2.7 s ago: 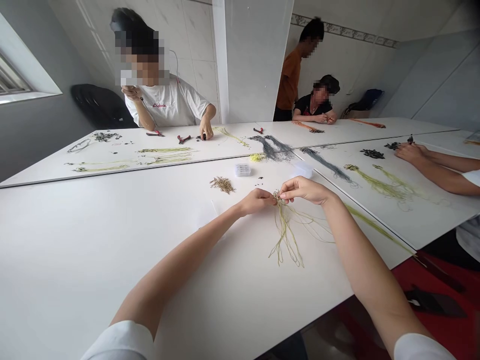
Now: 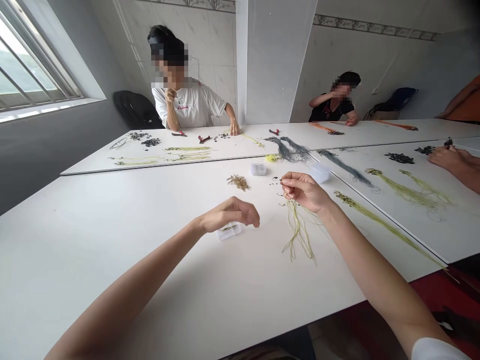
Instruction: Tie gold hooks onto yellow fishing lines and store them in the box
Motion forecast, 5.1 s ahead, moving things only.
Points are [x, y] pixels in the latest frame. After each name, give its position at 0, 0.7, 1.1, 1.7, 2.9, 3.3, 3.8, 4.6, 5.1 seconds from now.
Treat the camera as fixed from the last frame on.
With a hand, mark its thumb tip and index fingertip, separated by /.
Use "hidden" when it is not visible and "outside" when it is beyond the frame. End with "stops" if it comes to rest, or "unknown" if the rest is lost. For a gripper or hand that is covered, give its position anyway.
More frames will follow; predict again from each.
single yellow fishing line: [286, 198] [257, 225] [255, 224] [257, 232] [269, 230] [270, 230] [270, 232] [268, 231] [261, 236]
small gold hook: hidden hidden hidden hidden hidden hidden hidden [236, 182] [247, 207]
left hand: [255, 220]/[259, 228] [250, 203]/[252, 216] [243, 201]/[244, 207] [248, 207]/[251, 214] unknown
right hand: [283, 183]/[284, 184] [256, 211]/[257, 212] [254, 214]/[255, 216] [254, 217]/[251, 215] [263, 200]/[263, 199] [262, 202]/[261, 203] [259, 207]/[258, 209] [259, 205]/[259, 208] [254, 213]/[252, 215]

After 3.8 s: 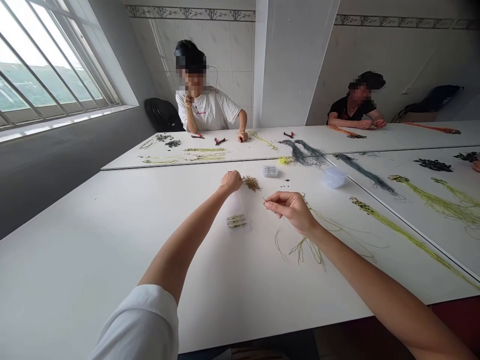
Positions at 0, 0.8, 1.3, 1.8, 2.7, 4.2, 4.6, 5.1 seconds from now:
single yellow fishing line: [277, 230] [275, 228] [267, 233] [266, 231] [263, 237] stops
small gold hook: hidden [247, 181] [256, 204] [254, 205] [257, 211] [256, 212] stops
left hand: [243, 184]/[240, 180] [248, 182]/[249, 180] [254, 201]/[257, 204] [252, 201]/[255, 202] [255, 210]/[256, 216] [253, 210]/[252, 218] stops
right hand: [267, 205]/[266, 207] [268, 203]/[267, 206] [262, 210]/[260, 212] [260, 212]/[260, 216] [258, 216]/[256, 218] [259, 213]/[255, 218] [259, 214]/[258, 219] [260, 215]/[259, 221]

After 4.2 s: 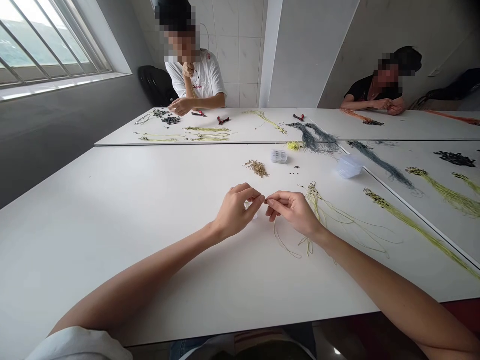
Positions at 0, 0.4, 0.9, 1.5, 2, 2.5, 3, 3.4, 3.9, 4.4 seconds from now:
single yellow fishing line: [275, 228] [273, 227] [272, 227] [272, 227] [272, 226] [272, 226] [271, 222] [271, 220] [268, 212] [268, 217]
left hand: [262, 198]/[260, 206] [261, 194]/[258, 203] [261, 194]/[257, 205] [264, 205]/[268, 207] [263, 206]/[268, 210] [263, 207]/[268, 212] [263, 208]/[265, 214] [265, 206]/[267, 213] [262, 200]/[264, 207] [267, 205]/[268, 213]
right hand: [269, 201]/[264, 206] [270, 202]/[267, 207] [270, 204]/[269, 210] [270, 205]/[270, 211] [270, 206]/[269, 212] [272, 203]/[268, 213] [272, 206]/[275, 212] [272, 206]/[271, 210] [272, 204]/[273, 204] [270, 207]/[269, 206]

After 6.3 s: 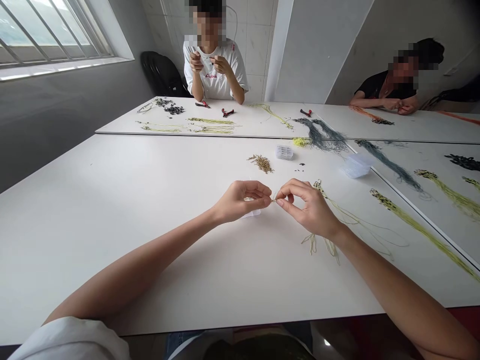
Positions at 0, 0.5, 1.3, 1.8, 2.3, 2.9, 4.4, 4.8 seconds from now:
single yellow fishing line: [274, 201] [273, 213] [272, 212] [271, 210] [270, 206] [269, 208] [272, 201] [273, 202]
left hand: [272, 203]/[272, 199] [270, 213]/[279, 213] [267, 213]/[278, 213] [270, 209]/[276, 211] [267, 205]/[274, 203] [269, 205]/[269, 199] [271, 199]/[273, 204] [273, 199]/[275, 205]
right hand: [281, 202]/[280, 205] [275, 217]/[273, 219] [273, 217]/[272, 219] [272, 214]/[272, 217] [271, 210]/[270, 212] [271, 212]/[269, 215] [273, 206]/[271, 208] [273, 205]/[271, 208]

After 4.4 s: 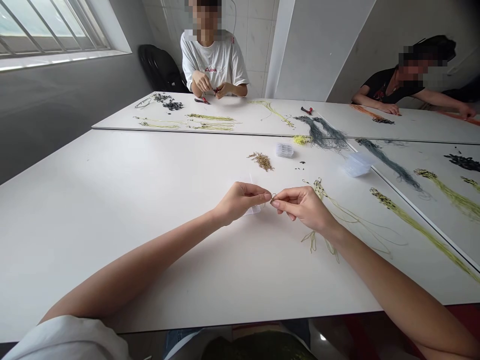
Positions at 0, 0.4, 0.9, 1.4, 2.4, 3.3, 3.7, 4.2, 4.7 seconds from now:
single yellow fishing line: [273, 199] [274, 200] [272, 200] [270, 203] [280, 193] [284, 190] [276, 194] [276, 194] [282, 197]
small gold hook: [272, 200] [274, 197] [276, 191] [274, 194] hidden [283, 189] [275, 194] [276, 193] hidden
left hand: [272, 197]/[273, 201] [274, 197]/[276, 203] [276, 191]/[280, 202] [272, 188]/[277, 189] [278, 199]/[285, 208] [274, 204]/[271, 211] [275, 194]/[273, 202] [268, 180]/[270, 191] [281, 205]/[283, 209]
right hand: [274, 203]/[272, 206] [274, 202]/[272, 206] [276, 199]/[271, 199] [278, 196]/[275, 197] [280, 193]/[280, 195] [285, 187]/[285, 190] [278, 198]/[278, 201] [278, 199]/[278, 202] [284, 190]/[284, 194]

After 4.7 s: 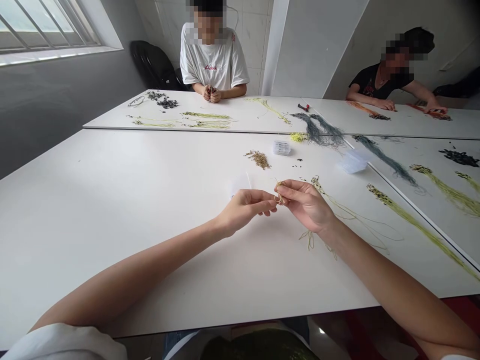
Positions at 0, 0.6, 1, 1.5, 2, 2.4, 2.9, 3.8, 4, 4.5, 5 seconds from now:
left hand: [277, 204]/[279, 208] [280, 203]/[284, 207] [279, 204]/[282, 209] [262, 187]/[266, 184] [269, 192]/[271, 196] [271, 194]/[270, 202] [272, 193]/[271, 203] [269, 193]/[274, 192] [271, 194]/[274, 194] [273, 194]/[275, 196] [270, 193]/[270, 201]
right hand: [280, 189]/[280, 193] [278, 191]/[278, 197] [276, 192]/[277, 198] [276, 192]/[275, 195] [274, 196]/[273, 198] [273, 198]/[273, 201] [273, 198]/[274, 203] [275, 195]/[277, 199] [275, 195]/[275, 198] [273, 198]/[272, 200] [278, 193]/[277, 197]

